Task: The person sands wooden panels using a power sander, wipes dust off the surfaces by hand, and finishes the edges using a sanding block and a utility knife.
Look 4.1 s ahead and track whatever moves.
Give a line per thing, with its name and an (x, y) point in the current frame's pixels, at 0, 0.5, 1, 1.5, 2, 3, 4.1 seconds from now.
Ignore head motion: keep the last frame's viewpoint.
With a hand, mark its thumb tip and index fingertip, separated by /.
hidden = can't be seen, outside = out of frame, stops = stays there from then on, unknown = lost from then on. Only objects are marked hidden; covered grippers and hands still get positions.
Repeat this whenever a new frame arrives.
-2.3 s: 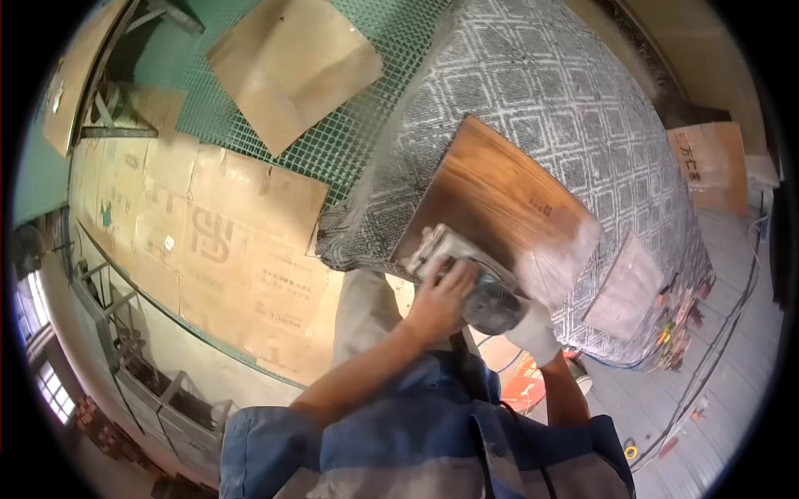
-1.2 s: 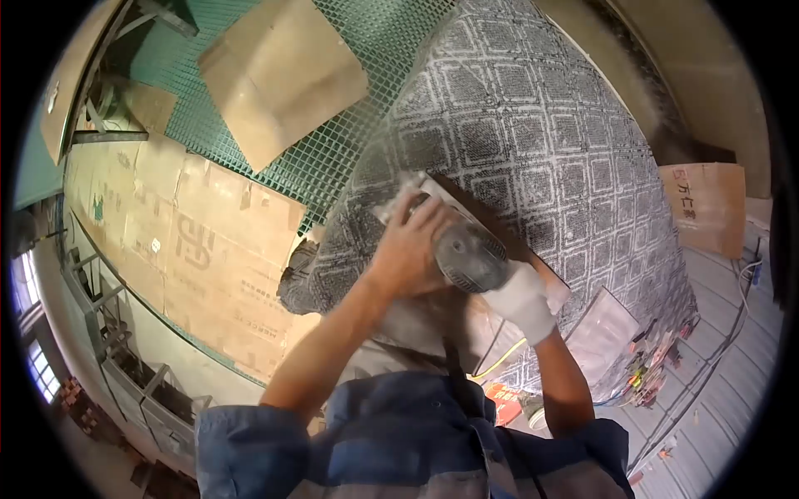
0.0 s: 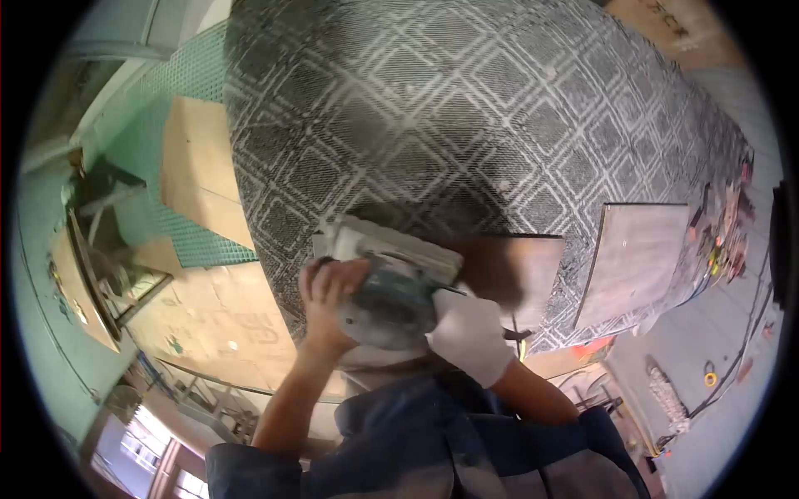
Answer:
teal and grey power sander: (385, 289) (561, 298) (483, 277) (307, 302) (560, 294) (486, 320) (514, 325)
left hand: (384, 308)/(364, 265) (563, 316)/(580, 295) (471, 292)/(498, 250) (301, 316)/(293, 272) (553, 308)/(568, 285) (340, 340)/(315, 344) (334, 344)/(315, 350)
right hand: (435, 323)/(440, 314) (550, 341)/(556, 330) (487, 326)/(492, 324) (334, 351)/(348, 341) (569, 327)/(578, 322) (520, 347)/(526, 331) (536, 357)/(542, 338)

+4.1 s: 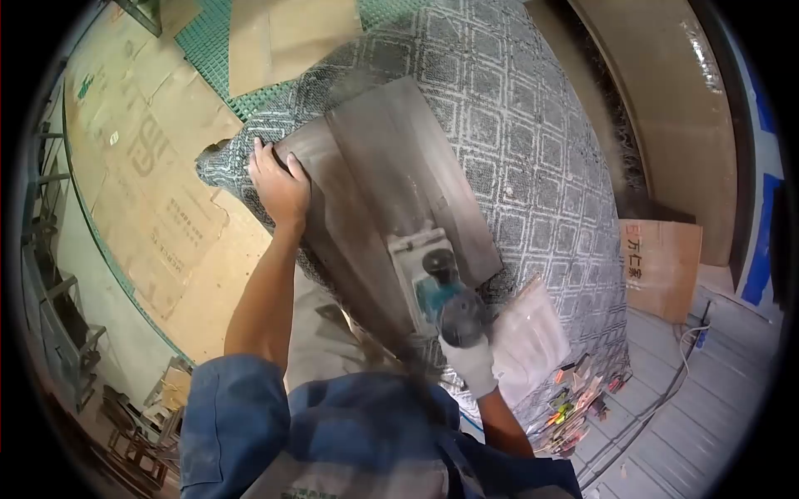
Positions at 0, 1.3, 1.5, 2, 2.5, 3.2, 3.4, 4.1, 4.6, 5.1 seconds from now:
teal and grey power sander: (439, 292) (404, 306) (360, 249) (316, 198) (390, 326) (323, 224) (297, 205) (317, 189) (315, 251) (356, 299)
left hand: (290, 156)/(267, 142) (263, 162)/(261, 156) (244, 167)/(255, 153) (243, 176)/(249, 152) (380, 343)/(390, 309) (309, 258)/(324, 205) (274, 239)/(281, 167) (304, 236)/(321, 163) (311, 299)/(316, 229) (338, 338)/(353, 283)
right hand: (440, 336)/(451, 323) (395, 351)/(404, 343) (356, 295)/(368, 301) (322, 257)/(337, 264) (406, 364)/(419, 355) (330, 274)/(338, 256) (324, 276)/(336, 249) (329, 248)/(348, 239) (333, 298)/(348, 296) (363, 350)/(377, 337)

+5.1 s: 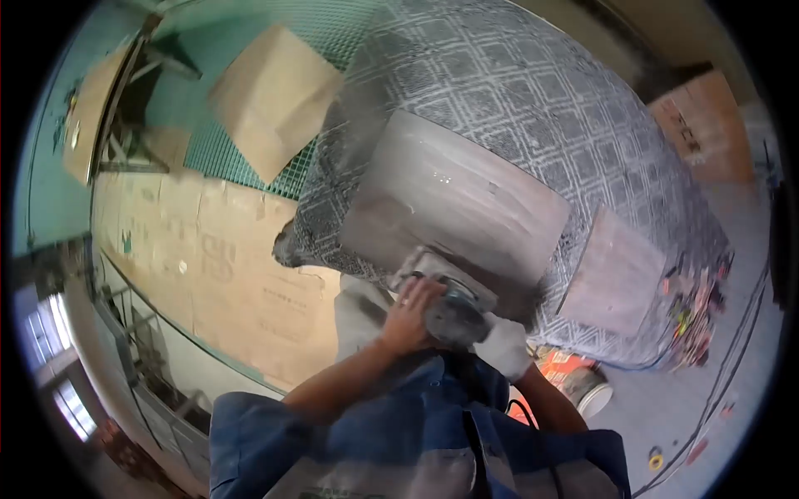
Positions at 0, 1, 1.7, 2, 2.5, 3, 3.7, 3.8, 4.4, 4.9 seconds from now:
teal and grey power sander: (449, 299) (371, 234) (377, 218) (470, 281) (419, 216) (551, 292) (435, 211) (472, 227) (590, 281) (568, 313)
left hand: (448, 337)/(441, 289) (350, 259)/(359, 216) (361, 241)/(372, 190) (457, 303)/(478, 272) (400, 214)/(431, 189) (542, 290)/(570, 279) (411, 200)/(446, 183) (446, 217)/(480, 203) (589, 285)/(609, 273) (559, 310)/(582, 300)
right hand: (471, 338)/(479, 322) (388, 274)/(395, 271) (390, 266)/(395, 260) (478, 324)/(481, 319) (411, 255)/(418, 262) (532, 318)/(530, 319) (423, 248)/(425, 249) (458, 270)/(460, 269) (564, 301)/(567, 306) (552, 339)/(548, 342)

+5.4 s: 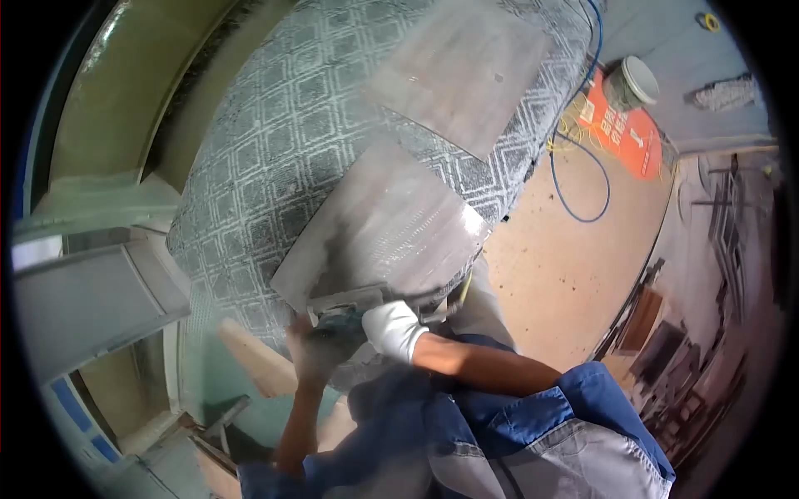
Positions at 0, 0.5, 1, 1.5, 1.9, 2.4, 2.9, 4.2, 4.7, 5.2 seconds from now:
teal and grey power sander: (340, 322) (453, 218) (343, 326) (407, 211) (339, 241) (283, 284) (363, 165) (576, 12) (584, 19) (584, 19)
left hand: (346, 341)/(318, 313) (376, 355)/(351, 346) (369, 372)/(354, 355) (389, 335)/(346, 360) (382, 330)/(339, 358) (381, 330)/(341, 360) (386, 333)/(347, 359) (451, 234)/(419, 262) (451, 139)/(420, 133) (401, 113)/(377, 119)
right hand: (373, 333)/(378, 331) (486, 204)/(486, 196) (380, 338)/(386, 328) (433, 184)/(433, 176) (338, 226)/(338, 218) (289, 273)/(285, 255) (392, 154)/(392, 130) (585, 16)/(593, 28) outside (435, 3)/(434, 0)

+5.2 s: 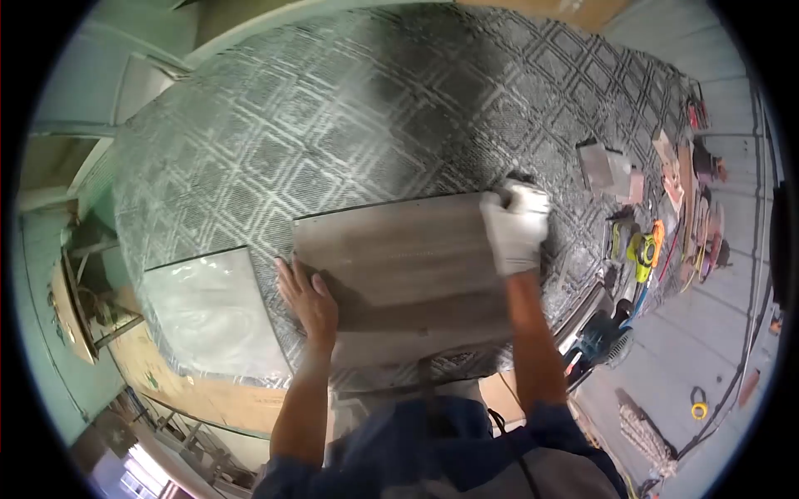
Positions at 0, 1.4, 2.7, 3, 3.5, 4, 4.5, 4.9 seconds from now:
small orange-brown sanding block: (514, 197) (303, 209) (471, 240) (284, 254) (292, 263) (340, 282) (354, 289) (385, 286)
left hand: (315, 275)/(292, 258) (318, 276)/(294, 256) (326, 318)/(302, 302) (328, 319)/(302, 303) (329, 317)/(303, 302) (324, 318)/(301, 303) (330, 342)/(311, 323) (332, 345)/(314, 326)
right hand: (489, 201)/(495, 194) (293, 219)/(286, 181) (456, 253)/(454, 218) (266, 262)/(257, 228) (277, 272)/(263, 237) (322, 296)/(315, 260) (334, 301)/(329, 266) (375, 299)/(369, 261)

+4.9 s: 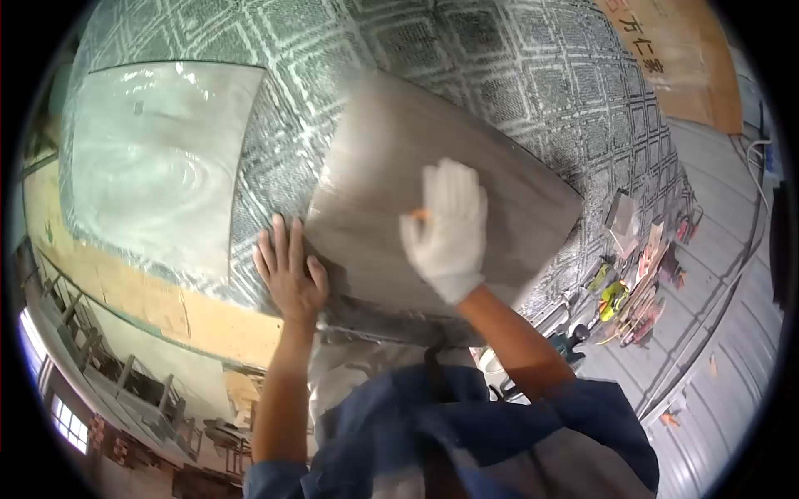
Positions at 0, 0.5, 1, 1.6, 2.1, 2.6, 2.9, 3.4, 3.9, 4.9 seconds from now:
small orange-brown sanding block: (434, 213) (440, 229) (544, 271) (543, 279) (474, 301) (335, 281) (343, 293) (372, 305) (457, 317) (526, 297)
left hand: (309, 259)/(294, 223) (283, 168)/(299, 119) (435, 121)/(447, 89) (397, 134)/(405, 102) (402, 136)/(410, 101) (408, 144)/(428, 104) (409, 144)/(429, 101) (414, 142)/(428, 99) (403, 140)/(416, 103) (402, 136)/(411, 100)
right hand: (409, 223)/(435, 175) (396, 216)/(432, 187) (545, 253)/(564, 253) (538, 261)/(564, 267) (477, 281)/(508, 290) (314, 260)/(360, 259) (330, 275)/(375, 275) (358, 288)/(407, 291) (463, 298)/(500, 306) (523, 278)/(550, 282)

